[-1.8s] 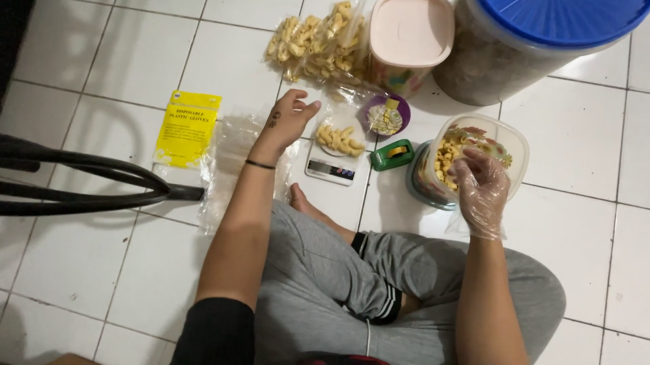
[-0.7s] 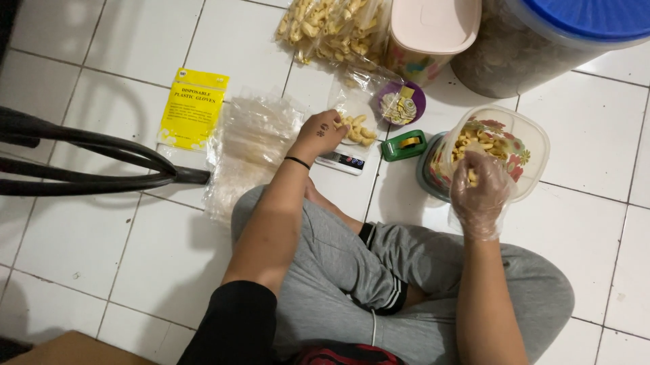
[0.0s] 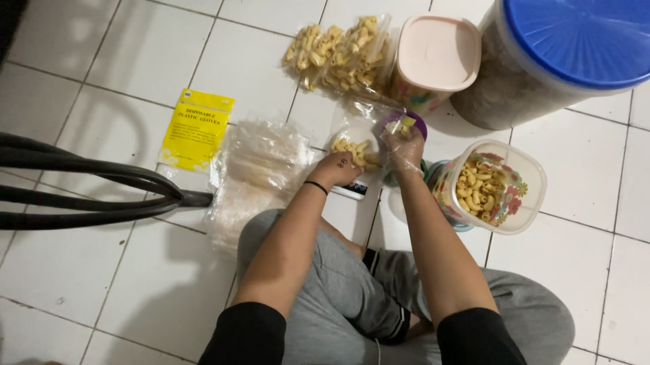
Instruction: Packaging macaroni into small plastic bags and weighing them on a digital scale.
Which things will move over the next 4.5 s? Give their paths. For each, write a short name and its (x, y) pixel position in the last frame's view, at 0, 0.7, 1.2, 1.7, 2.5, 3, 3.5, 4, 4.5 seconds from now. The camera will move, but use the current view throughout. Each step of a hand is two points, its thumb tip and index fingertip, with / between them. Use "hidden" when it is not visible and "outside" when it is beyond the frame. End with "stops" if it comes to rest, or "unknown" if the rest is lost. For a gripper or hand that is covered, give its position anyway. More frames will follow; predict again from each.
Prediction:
small clear bag of macaroni: (357, 145) (375, 194) (391, 200) (401, 219) (373, 171) (362, 146) (366, 153) stops
left hand: (361, 170)/(349, 165) (366, 168)/(369, 177) (396, 201)/(391, 213) (384, 200)/(371, 206) (355, 139)/(368, 148) (333, 122)/(345, 125) (337, 117)/(350, 123) stops
right hand: (385, 133)/(412, 125) (388, 212)/(381, 190) (396, 220)/(404, 197) (422, 215)/(419, 207) (413, 164)/(403, 157) (405, 156)/(405, 154) (412, 139)/(415, 148) (392, 132)/(396, 134) (403, 118)/(402, 124)

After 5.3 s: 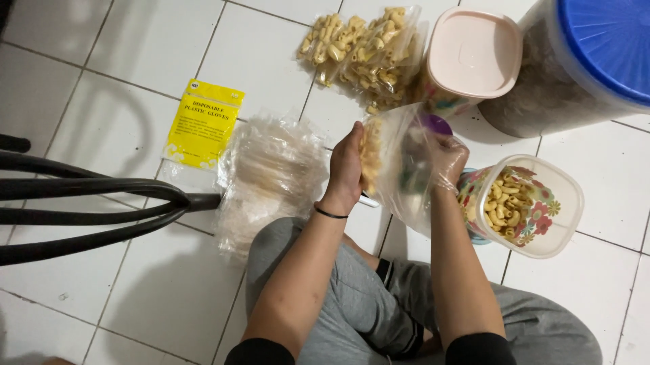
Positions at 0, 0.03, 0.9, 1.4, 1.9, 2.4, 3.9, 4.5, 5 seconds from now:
small clear bag of macaroni: (388, 160) (388, 160) (392, 164) (394, 172) (390, 173) (393, 184) (395, 221) (426, 232) (427, 234)
small paper label: hidden hidden (443, 172) (415, 173) (389, 177) hidden hidden (413, 240) (415, 246)
left hand: (357, 123)/(369, 128) (357, 123)/(369, 128) (361, 129)/(374, 145) (366, 135)/(373, 153) (372, 138)/(375, 156) (367, 141)/(378, 157) (381, 196)/(372, 206) (414, 197)/(412, 209) (421, 208)/(422, 215)
right hand: (421, 133)/(423, 138) (423, 134)/(426, 138) (438, 174)/(445, 171) (414, 183)/(471, 148) (386, 177)/(397, 174) (418, 192)/(418, 179) (420, 272)/(420, 262) (461, 233)/(462, 222) (459, 228)/(460, 216)

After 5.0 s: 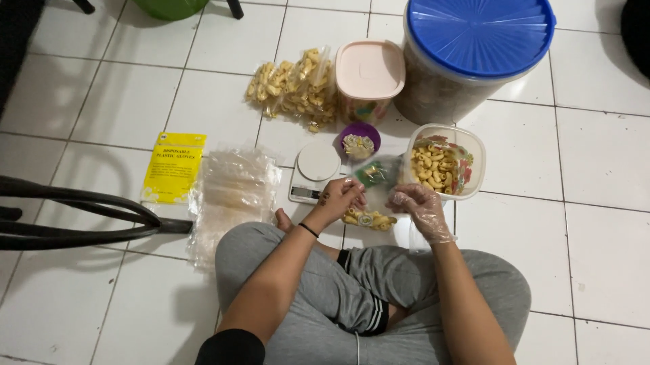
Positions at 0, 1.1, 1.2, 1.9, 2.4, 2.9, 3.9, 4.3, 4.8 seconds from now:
left hand: (361, 186)/(365, 192) (354, 182)/(363, 178) (350, 182)/(361, 180) (362, 195)/(363, 191) (369, 212)/(379, 193) (358, 187)/(362, 180) (351, 180)/(355, 176) (350, 185)/(355, 179) (350, 190)/(356, 183)
right hand: (394, 196)/(394, 187) (399, 197)/(400, 186) (400, 201)/(398, 191) (379, 205)/(395, 188) (375, 221)/(377, 212) (392, 199)/(396, 193) (398, 194)/(399, 191) (398, 194)/(401, 192) (395, 198)/(397, 195)

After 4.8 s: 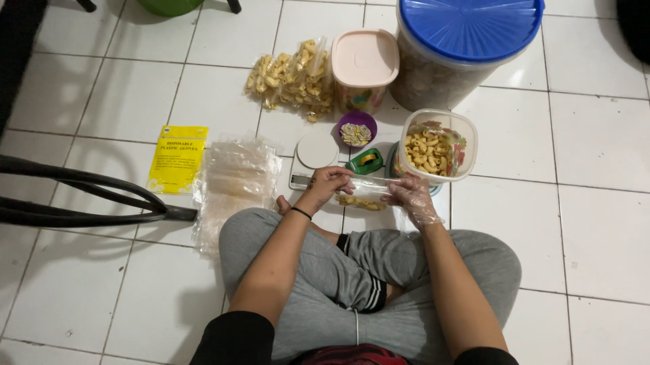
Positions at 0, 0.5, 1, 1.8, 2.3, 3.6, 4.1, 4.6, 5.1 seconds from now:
left hand: (347, 179)/(353, 173) (347, 182)/(353, 174) (350, 183)/(352, 179) (354, 191)/(356, 185) (351, 188)/(355, 182) (353, 185)/(355, 177) (359, 191)/(364, 188) (346, 180)/(355, 174) (354, 191)/(357, 182)
right hand: (391, 185)/(393, 182) (392, 190)/(391, 181) (393, 190)/(390, 184) (380, 196)/(381, 193) (383, 191)/(383, 186) (381, 192)/(381, 184) (372, 198)/(373, 196) (392, 189)/(384, 179) (376, 199)/(374, 185)

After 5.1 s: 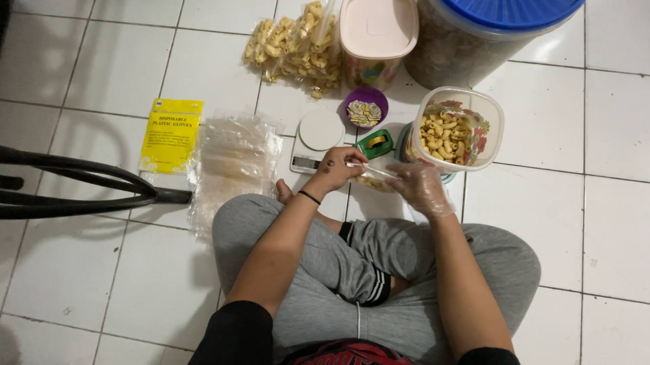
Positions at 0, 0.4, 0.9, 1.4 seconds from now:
left hand: (364, 172)/(367, 161) (360, 170)/(361, 164) (365, 150)/(358, 142) (354, 145)/(356, 141)
right hand: (388, 182)/(386, 166) (376, 172)/(376, 166) (372, 166)/(372, 154) (372, 164)/(374, 167)

